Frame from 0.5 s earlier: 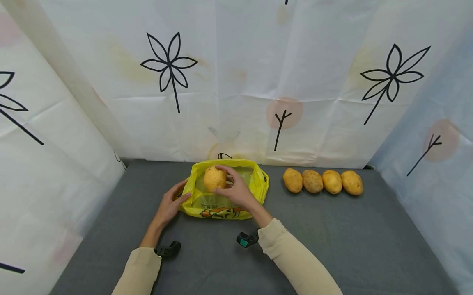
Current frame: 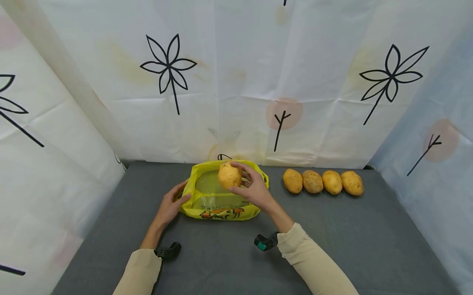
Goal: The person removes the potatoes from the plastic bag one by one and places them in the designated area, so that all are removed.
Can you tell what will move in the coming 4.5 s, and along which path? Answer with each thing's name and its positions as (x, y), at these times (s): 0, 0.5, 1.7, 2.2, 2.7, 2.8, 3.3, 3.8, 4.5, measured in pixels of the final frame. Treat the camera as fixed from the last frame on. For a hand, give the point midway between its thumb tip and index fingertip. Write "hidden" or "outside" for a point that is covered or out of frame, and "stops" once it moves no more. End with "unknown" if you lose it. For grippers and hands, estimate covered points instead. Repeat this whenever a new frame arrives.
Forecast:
yellow potato: (230, 175) (255, 173) (321, 170) (350, 174) (374, 180) (378, 182) (376, 187) (373, 186) hidden
right hand: (228, 177) (254, 174) (323, 169) (353, 173) (379, 177) (382, 178) (379, 180) (376, 180) unknown

